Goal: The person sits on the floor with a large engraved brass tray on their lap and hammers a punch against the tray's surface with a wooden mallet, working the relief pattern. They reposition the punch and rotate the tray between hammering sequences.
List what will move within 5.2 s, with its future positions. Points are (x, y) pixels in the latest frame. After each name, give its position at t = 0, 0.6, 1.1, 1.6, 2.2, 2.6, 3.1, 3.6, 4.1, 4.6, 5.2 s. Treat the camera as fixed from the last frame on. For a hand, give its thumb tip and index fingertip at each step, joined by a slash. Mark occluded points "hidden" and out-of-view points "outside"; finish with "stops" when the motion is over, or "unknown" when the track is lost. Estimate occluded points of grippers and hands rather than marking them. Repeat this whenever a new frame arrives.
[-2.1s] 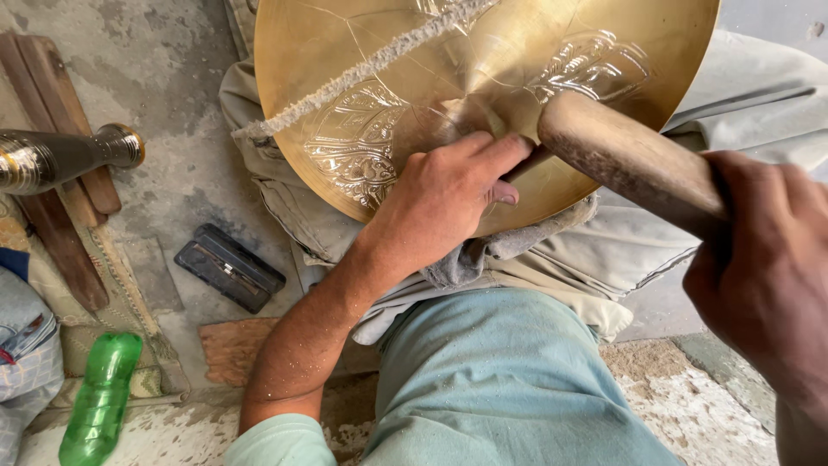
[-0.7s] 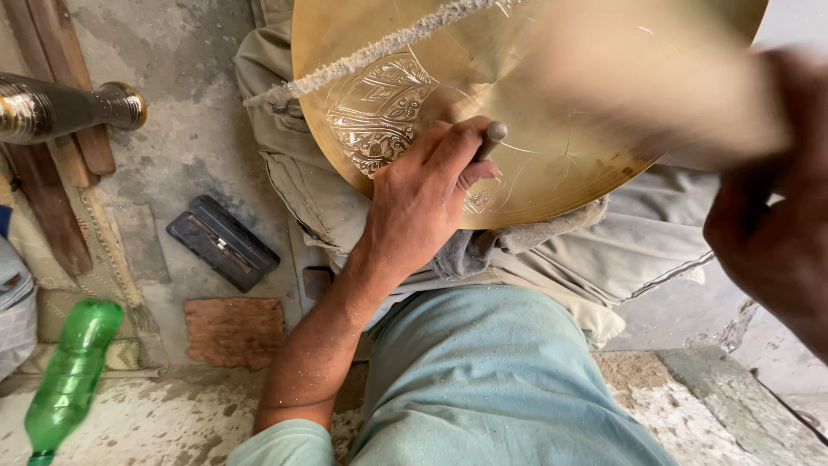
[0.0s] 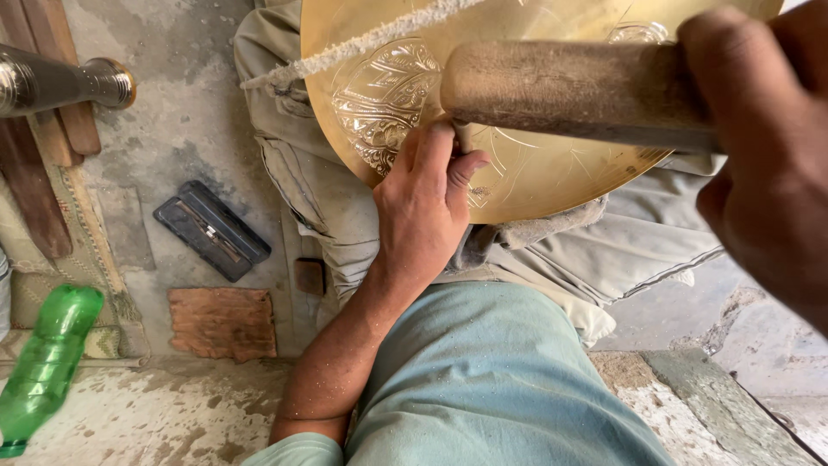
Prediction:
wooden mallet: (634, 93) (595, 96) (560, 92) (564, 107) (645, 94) (650, 109) (748, 155) (788, 105) (672, 47) (613, 101) (551, 98)
metal engraving punch: (462, 136) (454, 145) (449, 153) (445, 159) (457, 152) (454, 164) (462, 118) (418, 188) (440, 162) (454, 165) (480, 154)
left hand: (485, 150)/(458, 129) (482, 153)/(454, 147) (476, 160)/(445, 163) (472, 164)/(446, 156) (489, 167)/(465, 164) (484, 177)/(461, 168) (522, 92)/(467, 77) (454, 189)/(435, 191) (485, 170)/(452, 172) (488, 170)/(462, 171) (480, 182)/(453, 181)
right hand: (740, 109)/(675, 10) (725, 104)/outside (678, 130)/(639, 65) (650, 121)/(651, 57) (681, 135)/(691, 90) (669, 143)/(697, 78) (683, 200)/(719, 183) (713, 148)/(745, 133) (674, 114)/(735, 4) (670, 80)/(677, 46) (643, 112)/(653, 64)

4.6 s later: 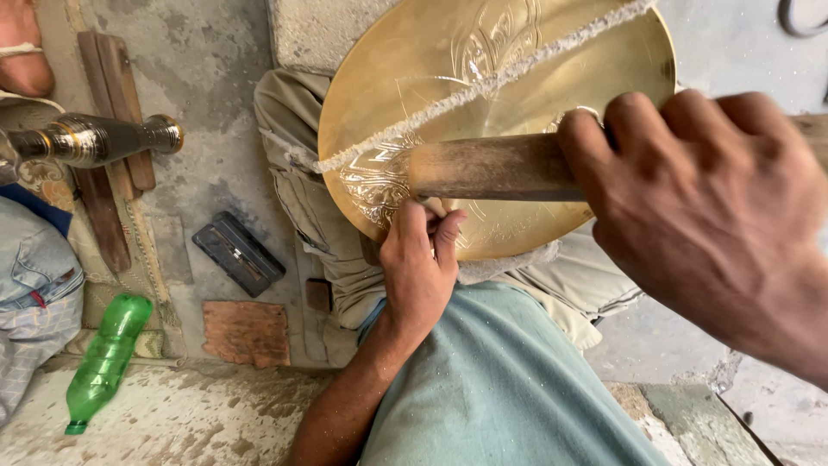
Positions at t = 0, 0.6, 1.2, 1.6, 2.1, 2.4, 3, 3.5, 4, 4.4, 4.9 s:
wooden mallet: (550, 166) (495, 164) (634, 161) (753, 154) (722, 187) (625, 228) (697, 208) (703, 149) (627, 126) (585, 142) (557, 159)
metal engraving punch: (433, 207) (455, 199) (478, 191) (496, 196) (511, 195) (501, 206) (451, 188) (478, 184) (459, 187) (455, 196) (440, 194)
left hand: (463, 213)/(441, 213) (459, 222)/(435, 220) (495, 212)/(480, 174) (499, 218)/(500, 180) (488, 213)/(509, 181) (488, 216)/(511, 186) (477, 211)/(464, 184) (486, 208)/(479, 171) (483, 204)/(460, 182) (478, 204)/(450, 184) (474, 209)/(452, 194)
right hand: (597, 151)/(598, 124) (571, 178)/(576, 139) (686, 208)/(700, 146) (669, 208)/(723, 163) (646, 229)/(681, 188) (652, 241)/(664, 216) (654, 245)/(685, 219) (657, 202)/(702, 162) (651, 193)/(659, 128) (666, 166)/(630, 105) (653, 180)/(609, 111)

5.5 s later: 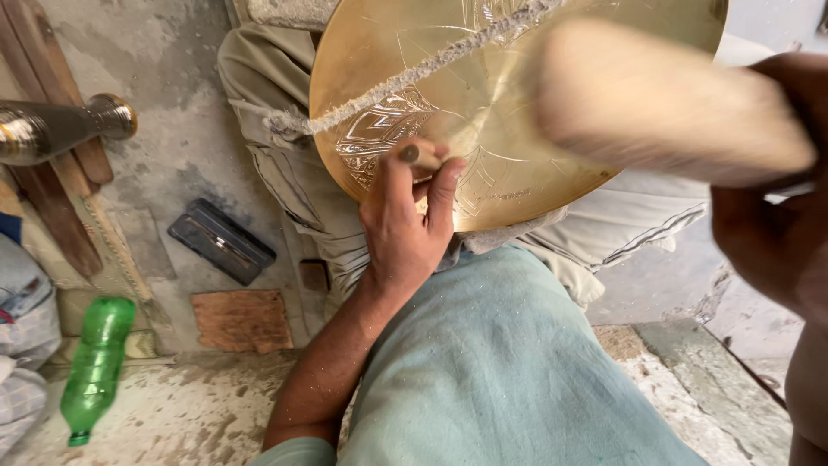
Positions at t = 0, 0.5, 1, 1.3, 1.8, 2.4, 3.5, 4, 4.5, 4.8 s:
wooden mallet: (699, 114) (707, 139) (635, 162) (656, 166) (734, 153) (691, 124) (655, 94) (674, 63) (611, 85) (674, 63)
metal engraving punch: (420, 158) (489, 153) (487, 167) (507, 160) (511, 164) (457, 156) (486, 151) (478, 150) (461, 158) (456, 143)
left hand: (461, 168)/(439, 151) (500, 180)/(493, 139) (495, 183)/(501, 146) (498, 187)/(511, 148) (500, 186)/(514, 151) (481, 168)/(461, 143) (503, 164)/(487, 126) (499, 165)/(476, 146) (486, 166)/(461, 150) (489, 154)/(466, 135)
right hand: (718, 148)/(726, 92) (722, 173)/(766, 125) (699, 177)/(712, 126) (659, 198)/(696, 150) (634, 205)/(654, 175) (688, 164)/(727, 127) (746, 93)/(713, 48) (719, 103)/(691, 34) (699, 130)/(665, 58) (756, 115)/(753, 13)

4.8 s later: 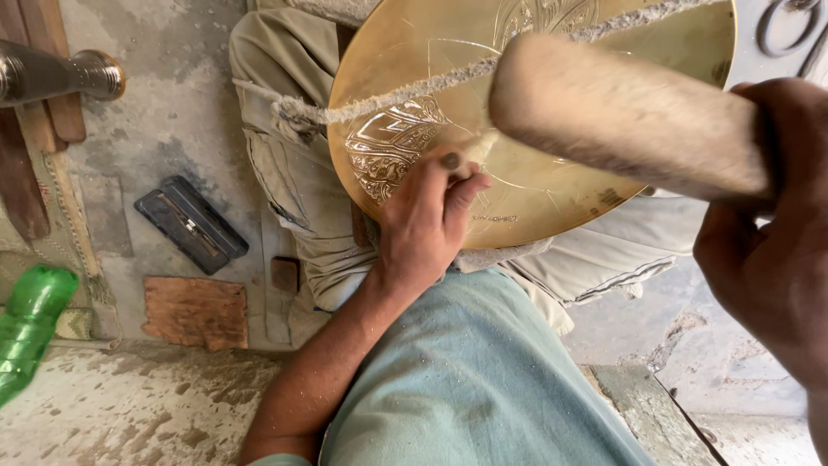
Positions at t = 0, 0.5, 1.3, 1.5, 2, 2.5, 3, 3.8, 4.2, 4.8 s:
wooden mallet: (666, 127) (642, 154) (539, 204) (650, 142) (712, 128) (718, 130) (712, 114) (553, 170) (510, 181) (515, 207)
metal engraving punch: (455, 166) hidden hidden hidden (516, 168) (506, 163) (514, 163) hidden hidden hidden
left hand: (486, 181)/(466, 159) (499, 187)/(490, 161) (470, 211)/(462, 188) (509, 190)/(492, 162) (515, 190)/(512, 161) (510, 187)/(505, 152) (507, 190)/(508, 159) (458, 202)/(445, 201) (466, 199)/(448, 188) (463, 223)/(454, 199)
right hand: (731, 185)/(740, 95) (728, 167)/(701, 101) (659, 196)/(625, 111) (745, 174)/(717, 98) (745, 180)/(722, 142) (761, 166)/(784, 122) (703, 180)/(743, 122) (639, 168)/(629, 126) (603, 169)/(582, 106) (610, 191)/(575, 131)

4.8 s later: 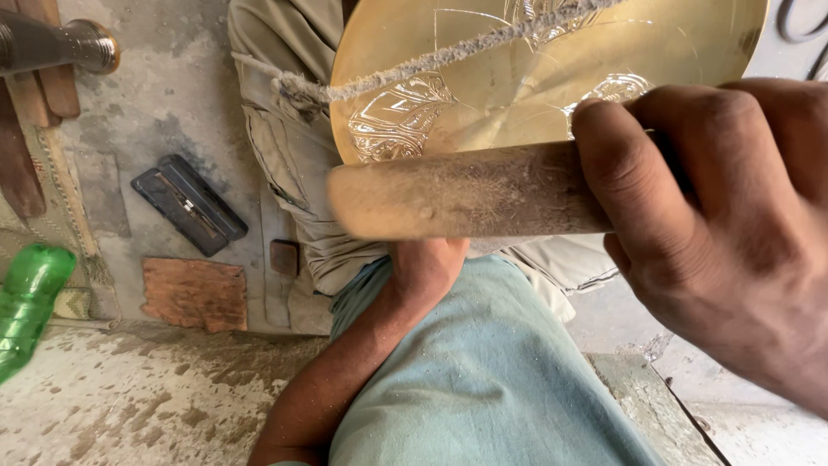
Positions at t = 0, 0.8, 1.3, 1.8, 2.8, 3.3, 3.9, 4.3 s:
wooden mallet: (524, 190) (564, 152) (674, 176) (647, 210) (652, 216) (647, 216) (637, 216) (631, 225)
metal engraving punch: hidden hidden (521, 159) (488, 138) hidden hidden (256, 216) (421, 160)
left hand: (467, 209)/(458, 184) (466, 193)/(459, 177) (506, 181)/(511, 151) (491, 163)/(490, 139) (297, 184)/(292, 167) (280, 158)/(259, 153) (283, 213)/(292, 202) (450, 169)/(431, 141)
right hand: (623, 175)/(591, 111) (669, 164)/(653, 97) (706, 214)/(728, 165) (646, 242)/(672, 208) (608, 205)/(646, 198) (606, 205)/(642, 198) (594, 219)/(622, 212) (586, 235)/(613, 230)

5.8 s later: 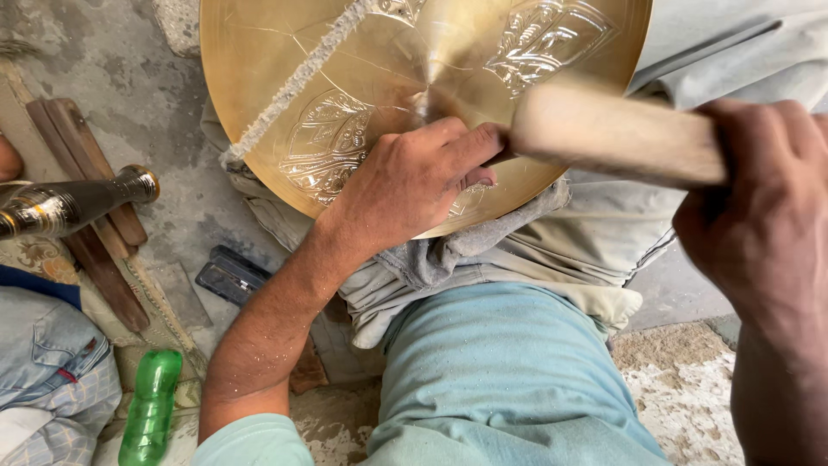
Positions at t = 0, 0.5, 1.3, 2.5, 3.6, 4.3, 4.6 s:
wooden mallet: (653, 140) (654, 140) (714, 139) (688, 177) (637, 188) (740, 132) (740, 140)
metal engraving punch: (502, 150) (503, 151) (512, 152) (511, 163) (510, 172) (475, 156) (479, 154)
left hand: (492, 177)/(505, 131) (491, 176)/(511, 128) (493, 178)/(508, 135) (489, 192)/(506, 148) (485, 192)/(504, 157) (481, 177)/(479, 140) (481, 176)/(484, 134)
right hand: (706, 169)/(737, 117) (692, 164)/(716, 129) (669, 191)/(698, 142) (637, 220)/(679, 167) (637, 236)/(666, 185) (696, 196)/(758, 146) (676, 189)/(736, 119)

